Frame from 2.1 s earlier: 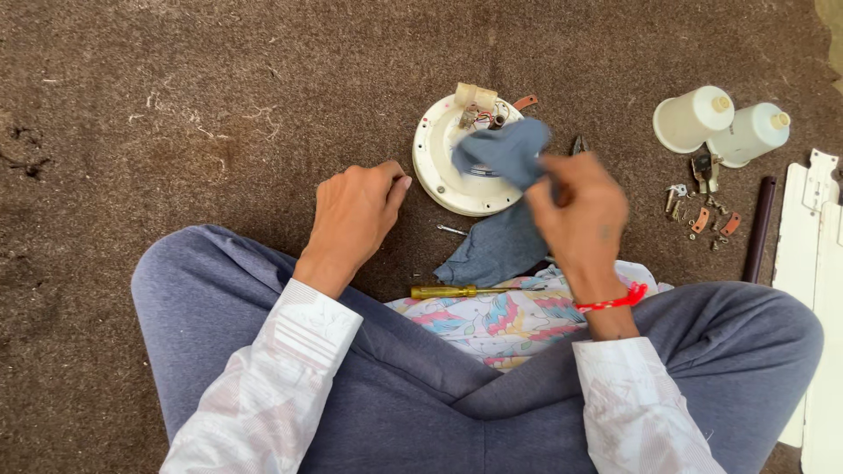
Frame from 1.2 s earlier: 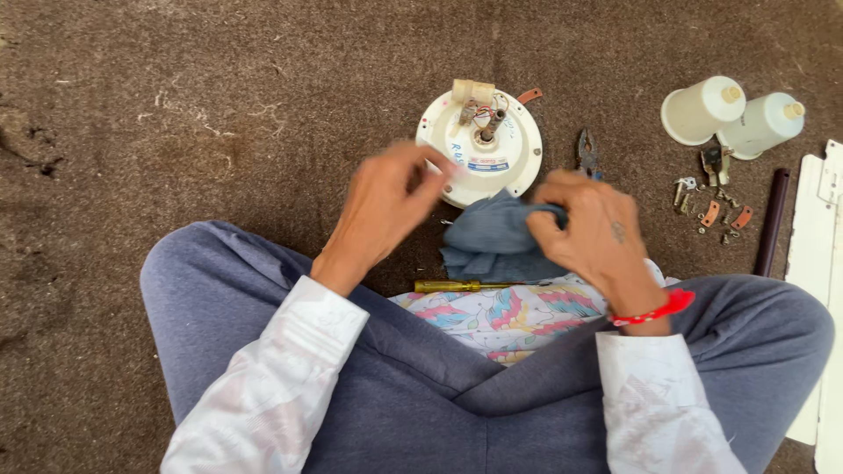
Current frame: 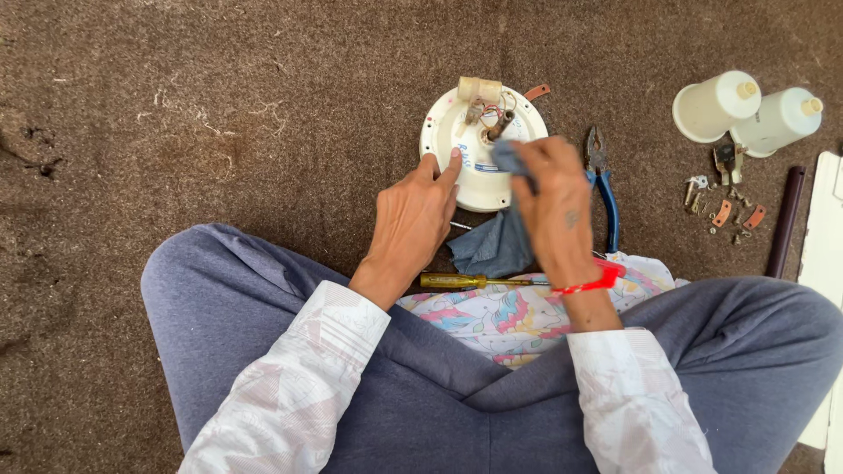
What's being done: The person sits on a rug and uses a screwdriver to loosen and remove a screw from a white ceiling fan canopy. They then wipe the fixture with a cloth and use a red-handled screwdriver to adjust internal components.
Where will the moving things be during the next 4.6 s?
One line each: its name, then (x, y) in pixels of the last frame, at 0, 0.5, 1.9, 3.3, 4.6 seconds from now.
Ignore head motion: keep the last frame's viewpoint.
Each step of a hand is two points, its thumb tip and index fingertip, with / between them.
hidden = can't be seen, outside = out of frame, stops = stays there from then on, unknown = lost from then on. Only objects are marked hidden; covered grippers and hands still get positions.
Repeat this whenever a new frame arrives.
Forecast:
blue-grey cloth: (502, 226) (517, 210) (486, 199) (496, 206) (519, 216)
left hand: (454, 190)/(457, 155) (469, 208)/(457, 172) (450, 205)/(458, 163) (440, 209)/(456, 163) (457, 181)/(457, 166)
right hand: (519, 185)/(511, 146) (537, 156)/(561, 134) (504, 124)/(518, 115) (513, 127)/(520, 113) (566, 164)/(545, 160)

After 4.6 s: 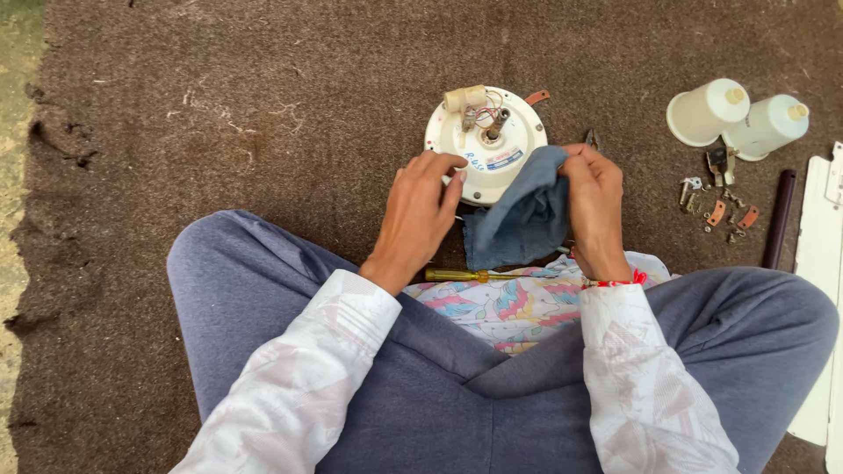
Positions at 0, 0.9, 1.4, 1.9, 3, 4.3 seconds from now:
blue-grey cloth: (520, 213) (502, 238) (543, 229) (501, 232) (523, 208) (514, 211)
left hand: (461, 178)/(461, 164) (434, 165)/(442, 173) (454, 186)/(450, 179) (486, 202)/(478, 199) (491, 184)/(493, 164) (471, 182)/(466, 145)
right hand: (566, 163)/(546, 160) (540, 201)/(540, 185) (471, 232)/(475, 227) (512, 201)/(503, 187) (538, 157)/(534, 141) (511, 174)/(499, 140)

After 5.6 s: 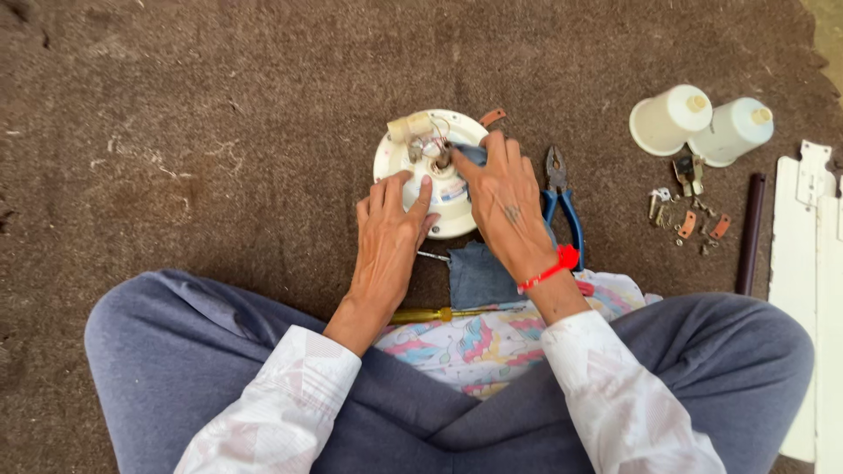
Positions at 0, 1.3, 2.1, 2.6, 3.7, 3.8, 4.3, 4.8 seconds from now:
blue-grey cloth: (482, 257) (494, 234) (492, 235) (494, 244) (484, 244) stops
right hand: (472, 174)/(454, 145) (458, 209)/(441, 170) (457, 207)/(439, 167) (458, 213)/(440, 175) (481, 191)/(469, 159) (477, 182)/(463, 151) (481, 192)/(461, 160) (475, 215)/(459, 179)

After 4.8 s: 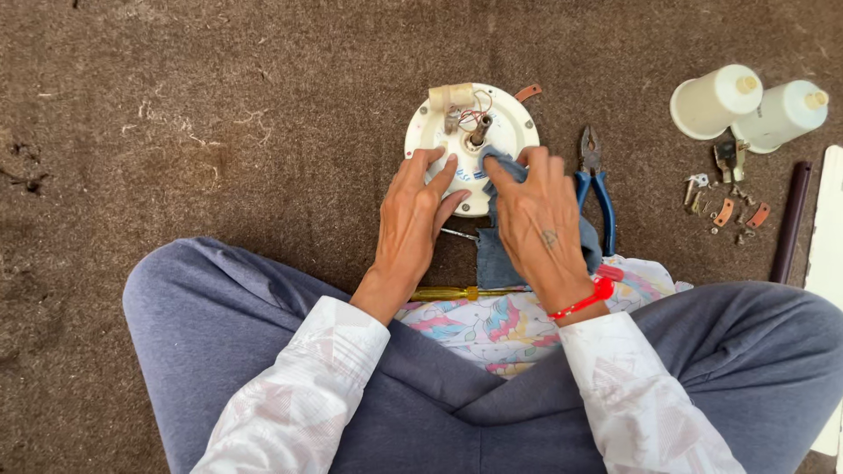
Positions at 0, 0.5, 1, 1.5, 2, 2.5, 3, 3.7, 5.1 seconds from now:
blue-grey cloth: (506, 226) (507, 231) (497, 223) (496, 252) (476, 255) (502, 252) (492, 244) (499, 235) (501, 211)
yellow-handled screwdriver: (464, 292) (464, 292) (464, 292) (459, 299) (498, 285) (541, 306) (544, 303) (582, 290) (508, 232)
left hand: (462, 196)/(453, 158) (462, 194)/(453, 157) (465, 182)/(459, 171) (438, 187)/(430, 185) (412, 247)/(438, 232) (460, 235)/(457, 225) (467, 212)/(466, 205) (475, 189)/(466, 198) (491, 172)/(484, 157)
right hand: (503, 199)/(488, 160) (508, 182)/(493, 142) (496, 190)/(492, 167) (469, 302)/(466, 283) (504, 301)/(517, 282) (518, 291)/(536, 286) (522, 279)/(520, 267) (565, 281)/(552, 256) (499, 234)/(492, 204)

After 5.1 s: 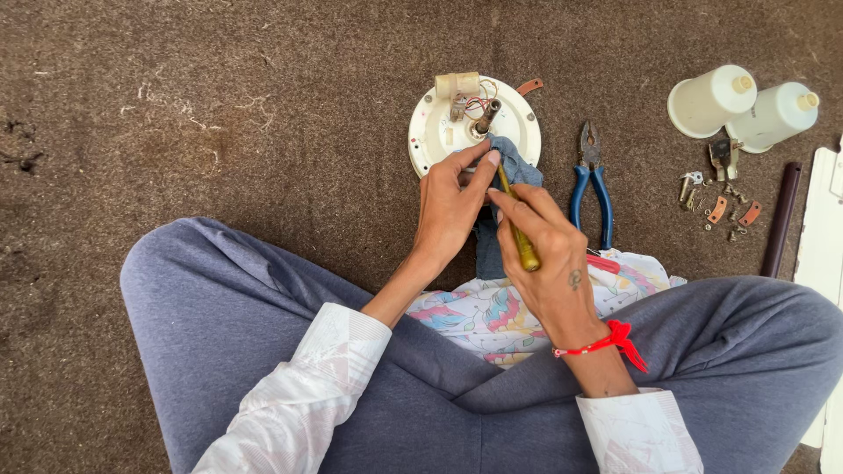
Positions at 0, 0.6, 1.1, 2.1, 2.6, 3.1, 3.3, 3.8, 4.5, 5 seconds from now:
blue-grey cloth: (503, 198) (509, 200) (503, 206) (498, 197) (495, 196) (498, 205) (496, 202) (525, 191) stops
yellow-handled screwdriver: (514, 213) (524, 207) (519, 179) (505, 167) (504, 160) (503, 180) (497, 175) (483, 175) (480, 172) (476, 175)
left hand: (494, 158)/(487, 144) (508, 159)/(496, 144) (499, 161)/(493, 146) (484, 195)/(488, 148) (482, 195)/(484, 153) (487, 198)/(488, 162) (484, 198)/(486, 160) (480, 194)/(487, 161) (473, 194)/(482, 155) (469, 195)/(477, 156)
right hand: (503, 218)/(496, 187) (511, 216)/(520, 178) (523, 197)/(519, 170) (503, 194)/(505, 177) (504, 188)/(507, 172) (511, 212)/(508, 182) (503, 206)/(501, 181) (479, 205)/(483, 184) (474, 204)/(478, 193) (475, 203)/(482, 196)

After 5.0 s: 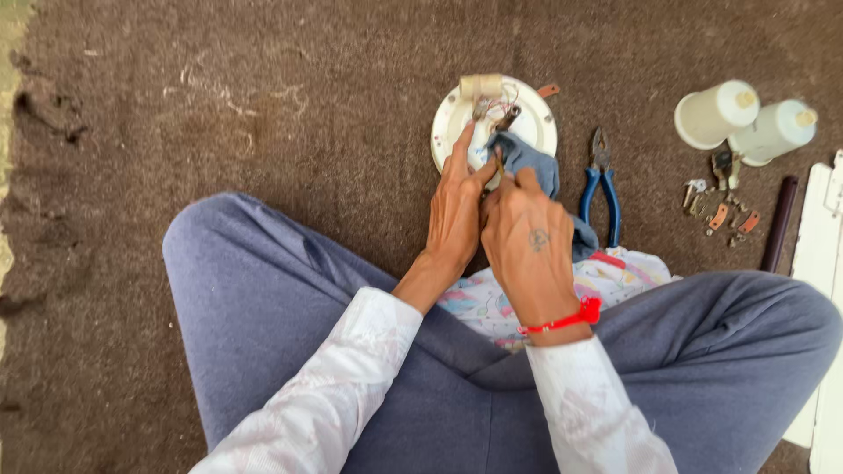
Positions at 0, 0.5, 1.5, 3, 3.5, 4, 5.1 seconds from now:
blue-grey cloth: (540, 182) (523, 206) (522, 197) (520, 231) (511, 264) (507, 273) (507, 273)
yellow-handled screwdriver: (501, 166) (540, 201) (524, 181) (567, 192) (527, 236) (512, 261) (478, 253)
left hand: (489, 188)/(498, 152) (497, 188)/(491, 179) (500, 195)/(491, 187) (468, 178)/(481, 190) (515, 277)/(499, 288) (515, 223)/(502, 238) (457, 168)/(458, 161)
right hand: (499, 192)/(504, 186) (546, 221)/(545, 198) (529, 209)/(528, 181) (564, 204)/(559, 176) (530, 252)/(523, 227) (512, 276)/(508, 250) (479, 258)/(478, 248)

